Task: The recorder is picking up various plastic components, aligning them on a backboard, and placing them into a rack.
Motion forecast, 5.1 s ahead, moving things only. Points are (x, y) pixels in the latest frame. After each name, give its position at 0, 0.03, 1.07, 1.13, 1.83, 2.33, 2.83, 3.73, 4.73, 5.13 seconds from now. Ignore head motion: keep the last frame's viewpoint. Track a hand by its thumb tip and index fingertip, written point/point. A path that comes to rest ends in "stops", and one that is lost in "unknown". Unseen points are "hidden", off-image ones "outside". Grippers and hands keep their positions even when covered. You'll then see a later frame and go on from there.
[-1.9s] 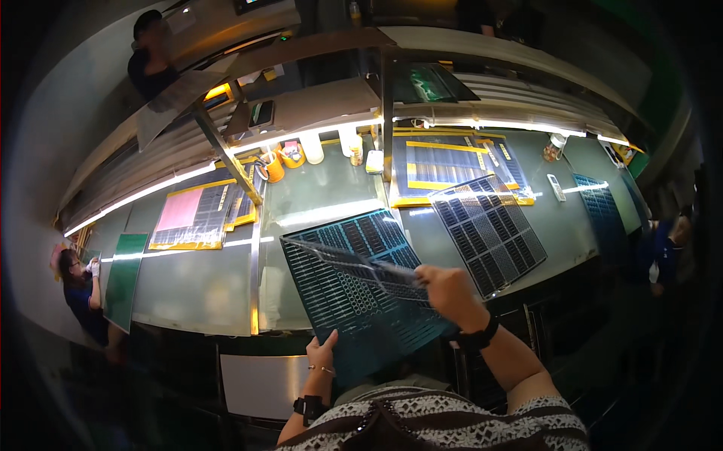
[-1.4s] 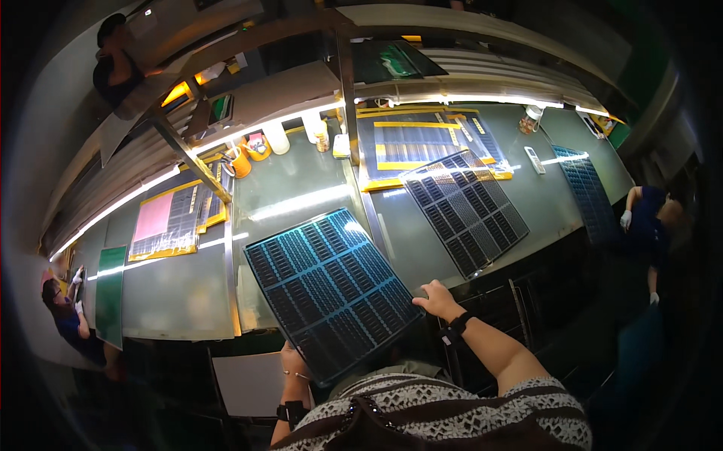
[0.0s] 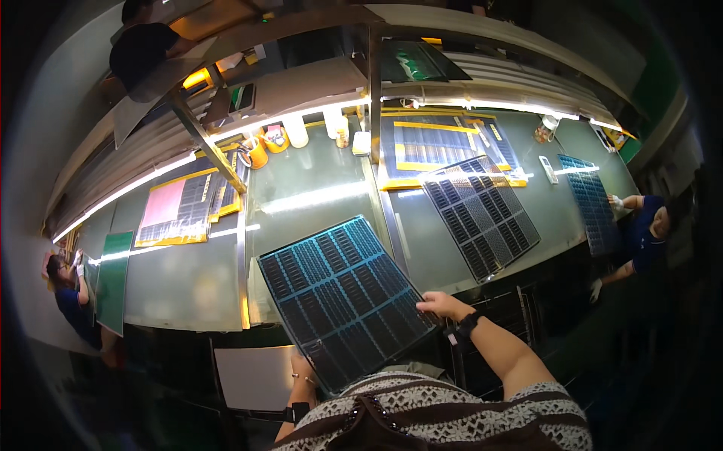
blue backboard panel: (342, 301) (344, 300) (347, 321) (352, 321) (351, 318) (349, 288) (314, 302) outside (265, 414) hidden
black-patterned transparent film sheet: (342, 300) (344, 299) (335, 312) (342, 311) (318, 311) (246, 263) (510, 191) hidden hidden hidden
left hand: (310, 342)/(315, 343) (310, 342)/(315, 343) (308, 367)/(314, 368) (311, 365)/(317, 366) (320, 365)/(323, 363) (311, 344)/(311, 342) (288, 353)/(289, 346) outside (289, 414)/(289, 413) (292, 403)/(290, 414)
right hand: (418, 306)/(422, 307) (416, 302)/(420, 304) (356, 240)/(363, 247) (361, 237)/(371, 242) (350, 240)/(356, 239) (362, 159)/(365, 161) (535, 243)/(531, 245) (378, 279)/(380, 285) (401, 290)/(405, 294) (423, 293)/(427, 296)

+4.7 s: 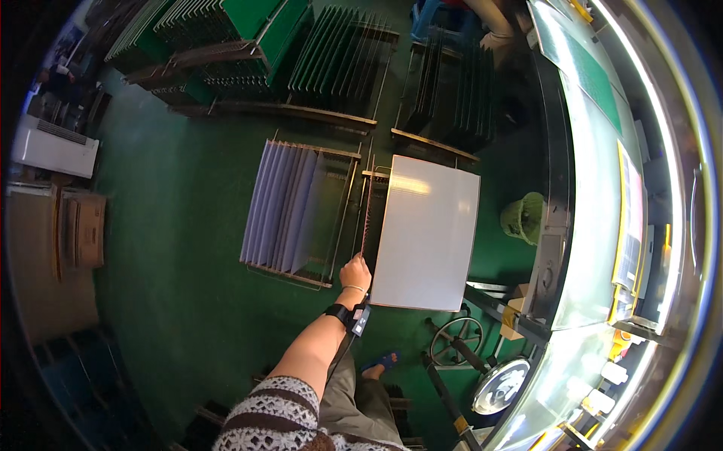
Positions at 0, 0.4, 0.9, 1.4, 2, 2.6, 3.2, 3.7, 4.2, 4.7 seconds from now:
black-patterned transparent film sheet: hidden hidden outside outside outside outside outside (525, 436) (541, 431) (538, 436)
left hand: (364, 259)/(363, 255) (377, 264)/(355, 247) (396, 344)/(393, 335) outside outside outside outside (580, 444)/(585, 434) (562, 437)/(564, 428) (557, 450)/(558, 441)
right hand: (475, 438)/(468, 437) outside outside outside outside outside outside outside (584, 437)/(582, 444) (589, 441)/(585, 441)

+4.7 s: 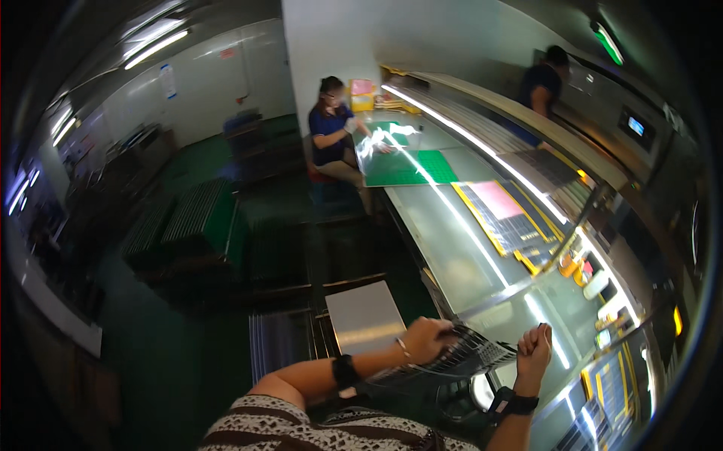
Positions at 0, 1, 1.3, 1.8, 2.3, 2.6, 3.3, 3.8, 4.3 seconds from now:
black-patterned transparent film sheet: (465, 355) (426, 247) (392, 314) (453, 353) (435, 351) (438, 359) (443, 372) (426, 357) (415, 322)
left hand: (455, 340)/(453, 337) (302, 202)/(304, 196) (296, 285)/(260, 259) (441, 332)/(440, 327) (438, 332)/(435, 327) (438, 343)/(436, 338) (443, 358)/(440, 354) (390, 337)/(392, 333) (383, 298)/(387, 293)
right hand: (547, 323)/(541, 327) (465, 339)/(459, 341) (481, 313)/(477, 314) (452, 334)/(453, 330) (451, 342)/(452, 340) (452, 338)/(460, 333) (508, 329)/(502, 333) (586, 376)/(585, 374) (507, 383)/(503, 380)

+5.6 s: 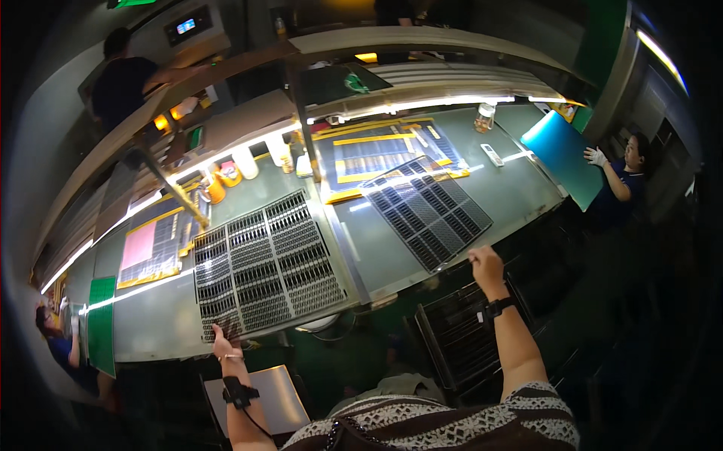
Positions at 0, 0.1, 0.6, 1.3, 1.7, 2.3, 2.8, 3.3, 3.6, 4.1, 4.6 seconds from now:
black-patterned transparent film sheet: (265, 265) (275, 265) (290, 266) (284, 251) stops
black-patterned transparent film sheet: (427, 212) (427, 212) (438, 205) (460, 218) (456, 209) (467, 213) (444, 208) (391, 170) (328, 133) (323, 206) (387, 192)
left hand: (209, 324)/(219, 322) (223, 313)/(233, 313) (244, 311)/(252, 325) (450, 204)/(448, 201) (455, 195)/(451, 192) (461, 197)/(454, 196) (425, 189)/(417, 190) (275, 120)/(272, 117) (202, 131)/(201, 127) (204, 279)/(190, 280) (383, 168)/(383, 166)
right hand: (468, 258)/(467, 250) (456, 272)/(455, 254) (445, 267)/(441, 261) (467, 197)/(469, 195) (477, 203)/(473, 195) (465, 176)/(473, 177) (549, 167)/(547, 173) (564, 223)/(559, 223) (468, 219)/(442, 219) (400, 160)/(403, 156) (439, 141)/(424, 130)

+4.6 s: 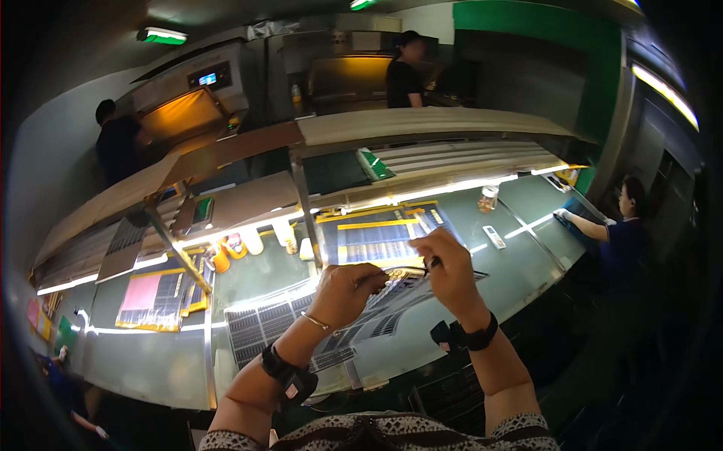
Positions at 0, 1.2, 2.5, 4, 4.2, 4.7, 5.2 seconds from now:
black-patterned transparent film sheet: (277, 327) (277, 327) (277, 327) (277, 327) (277, 327) (278, 332) (319, 328)
black-patterned transparent film sheet: (384, 302) (390, 333) (406, 336) (300, 337) (292, 339) (294, 335) (339, 338)
left hand: (381, 280)/(382, 276) (391, 285)/(391, 281) (395, 299)/(396, 297) (246, 381)/(250, 381) (252, 383)/(254, 384) (261, 382)/(263, 383) (278, 361)/(280, 365)
right hand: (438, 253)/(423, 244) (413, 282)/(412, 277) (471, 258)/(471, 263) (457, 355)/(458, 353) (393, 332)/(395, 329) (351, 335)/(349, 332) (401, 371)/(398, 366)

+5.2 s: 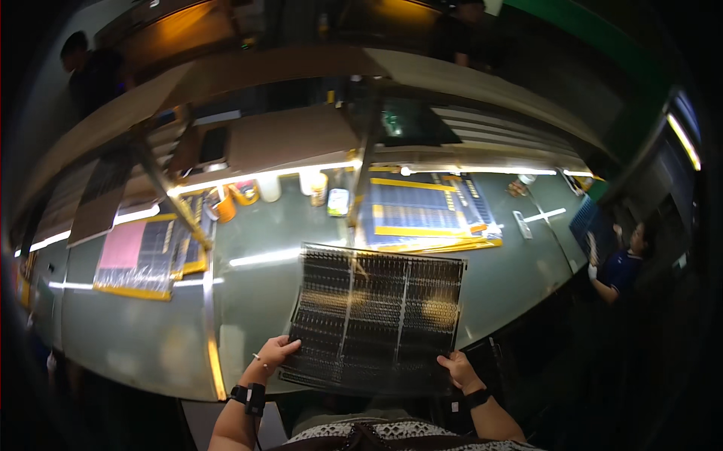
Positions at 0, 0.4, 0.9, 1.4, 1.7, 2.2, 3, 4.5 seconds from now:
black-patterned transparent film sheet: (375, 319) (509, 297) (544, 265) (535, 261) (535, 261) (534, 256) (511, 272) hidden
black-patterned transparent film sheet: (375, 319) (498, 303) (532, 277) (519, 278) (519, 278) (517, 273) (487, 293) hidden
small yellow-edged plastic sleeve: (416, 209) (416, 209) (400, 211) (403, 213) (403, 215) (411, 217) (418, 236) (406, 214)
large yellow-edged plastic sleeve: (421, 215) (421, 215) (421, 215) (421, 215) (426, 222) (437, 225) (434, 245) (424, 223)
left hand: (300, 343)/(300, 346) (386, 287)/(379, 285) (422, 242)/(423, 230) (421, 232)/(428, 224) (447, 238)/(438, 236) (446, 247)/(440, 249) (437, 308)/(434, 304) (403, 241)/(397, 225)
right hand: (439, 358)/(434, 352) (529, 354)/(528, 349) (566, 327)/(565, 320) (548, 317)/(547, 311) (547, 319)/(546, 313) (553, 312)/(552, 306) (518, 324)/(514, 321) (463, 228)/(464, 226)

